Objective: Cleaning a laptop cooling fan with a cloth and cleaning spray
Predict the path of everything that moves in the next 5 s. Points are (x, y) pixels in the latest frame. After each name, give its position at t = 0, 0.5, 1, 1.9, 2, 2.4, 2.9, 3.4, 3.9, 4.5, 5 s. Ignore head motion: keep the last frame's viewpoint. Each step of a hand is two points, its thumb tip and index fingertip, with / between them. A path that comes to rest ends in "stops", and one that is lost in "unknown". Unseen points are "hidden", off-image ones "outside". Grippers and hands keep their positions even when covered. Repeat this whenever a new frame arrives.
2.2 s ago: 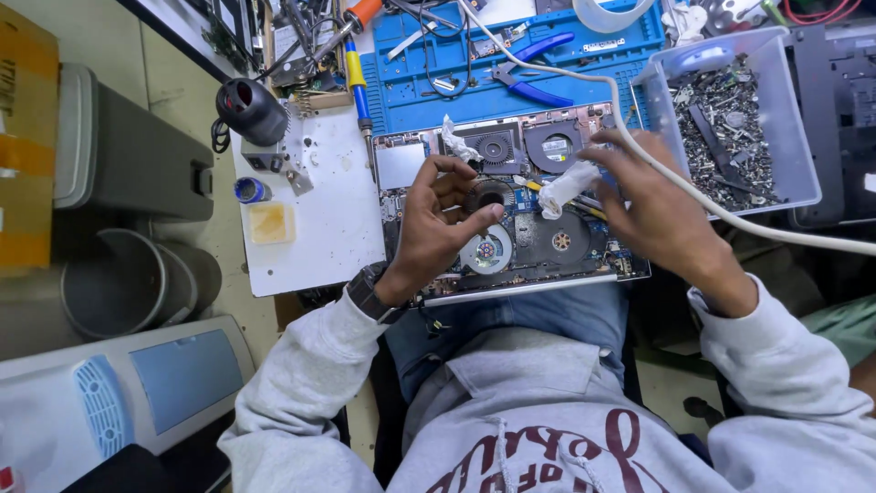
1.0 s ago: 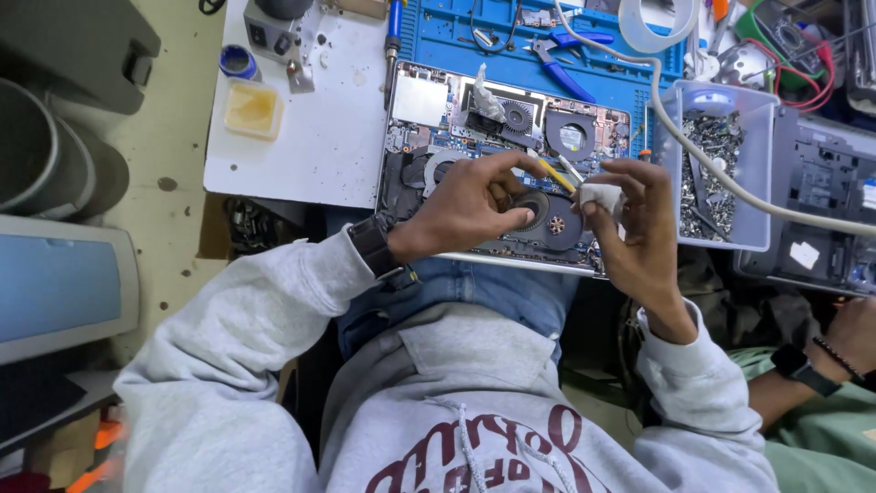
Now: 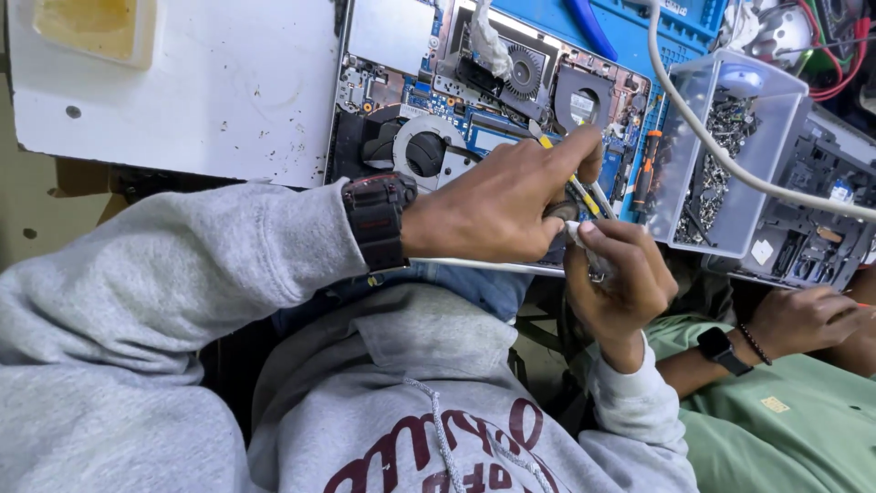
round black fan impeller: (561, 215) (564, 210) (558, 214) (560, 216) (562, 220) (559, 224) (564, 228) (564, 227) (569, 233) (585, 227) (588, 218)
white cleaning tissue: (586, 244) (592, 237) (635, 237) (619, 236) (592, 232) (576, 239) (631, 223) (600, 234) (596, 230) (619, 227) (629, 232)
left hand: (552, 221)/(589, 179) (559, 221)/(592, 179) (545, 217)/(587, 177) (548, 226)/(587, 183) (557, 230)/(590, 187) (555, 234)/(589, 192) (551, 236)/(590, 191) (555, 237)/(592, 192) (562, 245)/(606, 202) (580, 231)/(610, 185) (578, 226)/(608, 177)
right hand: (578, 229)/(586, 235) (583, 230)/(596, 233) (616, 231)/(643, 228) (610, 224)/(625, 223) (590, 224)/(599, 221) (582, 232)/(590, 230) (606, 214)/(652, 222) (604, 217)/(616, 222) (597, 233)/(601, 233) (607, 227)/(637, 228) (612, 227)/(638, 223)

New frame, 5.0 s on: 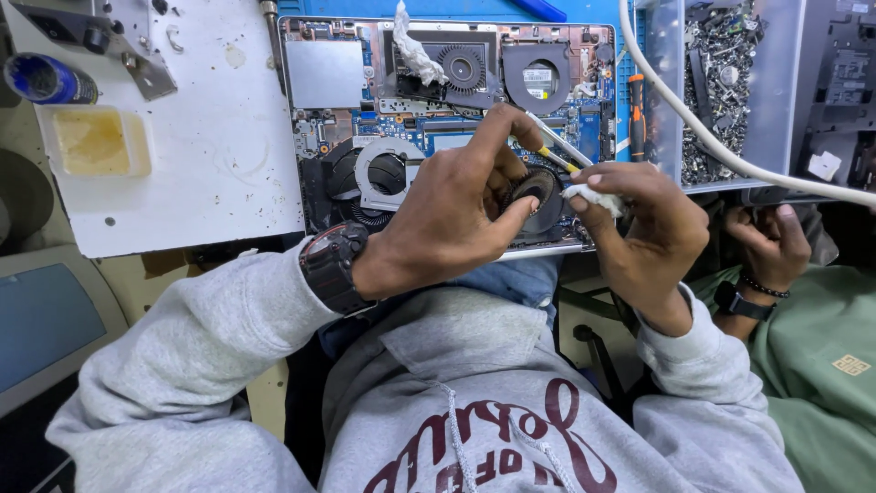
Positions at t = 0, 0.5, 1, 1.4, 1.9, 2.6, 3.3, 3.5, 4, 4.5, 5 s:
white cleaning tissue: (593, 197) (597, 180) (588, 190) (593, 185) (609, 196) (579, 211) (611, 185) (595, 179) (581, 194) (583, 209) (562, 198)
left hand: (531, 206)/(537, 152) (527, 215)/(546, 161) (518, 221)/(538, 161) (525, 225)/(538, 165) (524, 222)/(546, 167) (534, 208)/(544, 157) (527, 213)/(550, 164) (527, 217)/(551, 165) (519, 215)/(547, 162) stops
right hand: (575, 196)/(599, 185) (575, 184)/(583, 182) (578, 189)/(586, 190) (581, 189)/(581, 183) (595, 186)/(595, 184) (569, 206)/(594, 196) (593, 177)/(597, 180) (601, 184)/(589, 183) (597, 193)/(579, 186) (564, 201)/(578, 198) (568, 199)/(575, 198)

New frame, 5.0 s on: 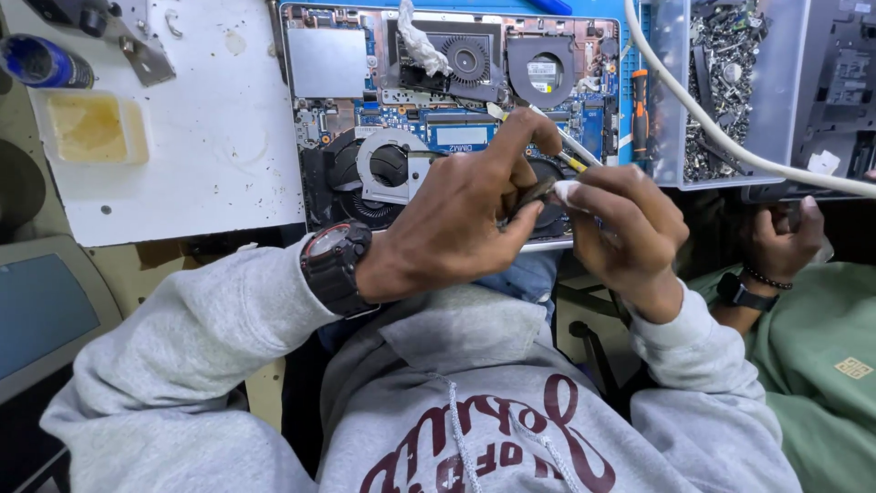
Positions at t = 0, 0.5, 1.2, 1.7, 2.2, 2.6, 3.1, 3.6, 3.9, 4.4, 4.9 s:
round black fan impeller: (534, 196) (527, 209) (529, 199) (542, 188) (576, 188) (563, 187) (559, 195) (549, 173) (530, 147) (490, 152) (488, 170)
white cleaning tissue: (568, 193) (552, 203) (565, 189) (604, 184) (604, 203) (599, 213) (594, 230) (642, 186) (646, 194) (559, 162) (573, 174)
left hand: (530, 208)/(552, 154) (529, 211)/(563, 160) (533, 211)/(555, 156) (537, 205)/(547, 145) (569, 191)/(548, 139) (564, 193)/(538, 139) (564, 205)/(540, 164) (548, 184)/(529, 136) (532, 163)/(490, 103) (492, 158)/(439, 104) (489, 176)/(442, 121)
right hand: (574, 195)/(582, 194) (586, 192)/(572, 191) (590, 187)/(574, 189) (574, 190)/(596, 186) (586, 193)/(604, 198) (603, 204)/(596, 194) (577, 228)/(591, 227) (625, 182)/(637, 165) (617, 177)/(616, 169) (535, 170)/(522, 158) (521, 171)/(505, 158)

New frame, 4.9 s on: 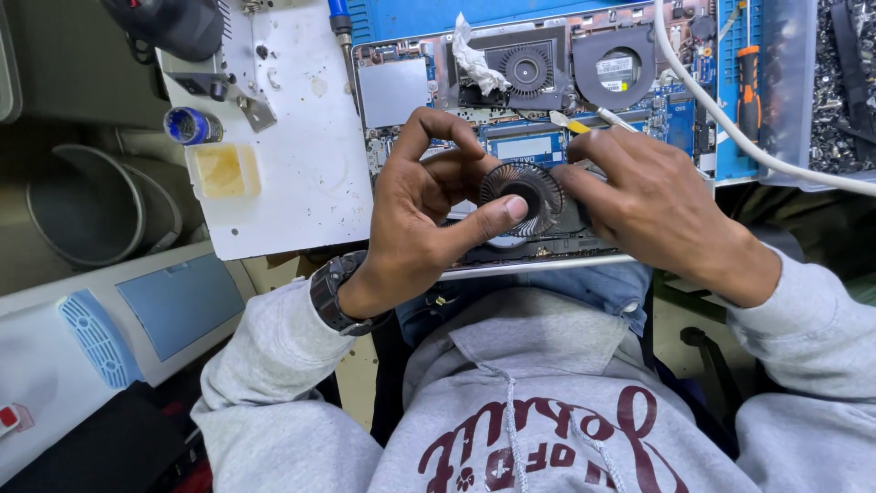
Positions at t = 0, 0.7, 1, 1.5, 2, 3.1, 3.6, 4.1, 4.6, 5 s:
round black fan impeller: (520, 200) (547, 215) (545, 219) (542, 232) (557, 235) (556, 240) (559, 241) (553, 234) (546, 225) (545, 229)
white cleaning tissue: (633, 188) (653, 212) (624, 231) (605, 247) (617, 245) (599, 252) (612, 265) (639, 256) (654, 237) (637, 248)
left hand: (520, 207)/(473, 155) (548, 225)/(505, 179) (552, 230)/(513, 187) (549, 238)/(516, 200) (556, 245)/(520, 212) (561, 247)/(537, 209) (562, 241)/(538, 202) (556, 244)/(526, 200) (550, 235)/(523, 189) (551, 242)/(524, 192)
right hand: (582, 181)/(564, 169) (643, 202)/(664, 202) (611, 232)/(618, 212) (602, 239)/(596, 241) (624, 233)/(611, 234) (633, 261)/(600, 255) (654, 273)/(605, 262) (670, 257)/(635, 261) (616, 251)/(628, 214) (607, 252)/(609, 236)

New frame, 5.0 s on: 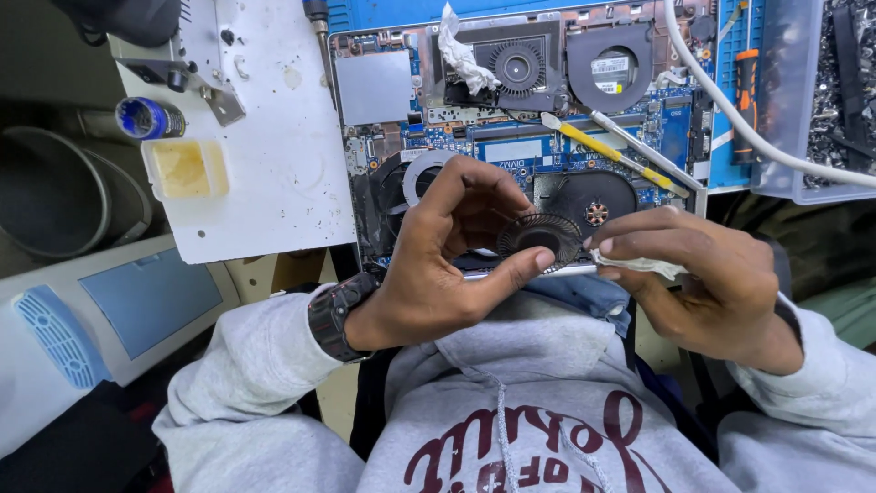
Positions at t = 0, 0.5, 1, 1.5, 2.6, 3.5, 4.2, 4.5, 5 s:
round black fan impeller: (542, 244) (538, 246) (528, 241) (506, 193) (539, 221) (655, 258) (675, 239) (681, 241) (672, 237)
white cleaning tissue: (638, 263) (628, 270) (671, 246) (702, 201) (631, 235) (821, 279) (849, 266) (854, 270) (841, 264)
left hand: (548, 258)/(520, 203) (546, 259)/(518, 204) (540, 252)/(515, 201) (514, 198)/(498, 165) (541, 234)/(511, 185) (716, 366)/(837, 436) (697, 432)/(684, 400) (705, 423)/(695, 387) (702, 423)/(691, 384)
right hand: (606, 265)/(609, 248) (581, 267)/(591, 246) (626, 232)/(638, 223) (642, 187)/(672, 182) (575, 227)/(579, 221) (734, 272)/(708, 259) (755, 253)/(739, 243) (762, 259)/(739, 245) (747, 252)/(728, 240)

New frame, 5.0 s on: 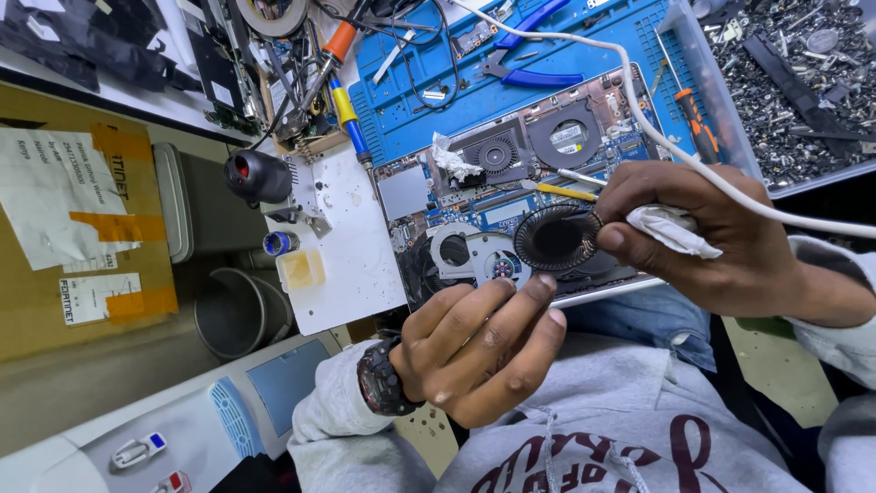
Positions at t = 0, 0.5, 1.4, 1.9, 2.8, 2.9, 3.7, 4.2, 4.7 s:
round black fan impeller: (557, 238) (556, 239) (530, 250) (526, 250) hidden hidden hidden hidden hidden
white cleaning tissue: (672, 231) (670, 231) (621, 234) (600, 203) (669, 239) (647, 263) (600, 249) (612, 259) (613, 283)
left hand: (546, 334)/(554, 319) (546, 334)/(561, 317) (529, 266)/(499, 205) (533, 251)/(533, 220) (579, 250)/(610, 232) (577, 278)/(620, 244) (567, 278)/(562, 277) (613, 306)/(586, 288) (597, 265)/(571, 239)
right hand: (603, 237)/(600, 233) (601, 237)/(599, 232) (568, 243)/(570, 241) (608, 225)/(586, 181) (660, 251)/(679, 235) (669, 257)/(685, 238) (630, 259)/(620, 224) (634, 246)/(627, 218) (619, 271)/(636, 238)

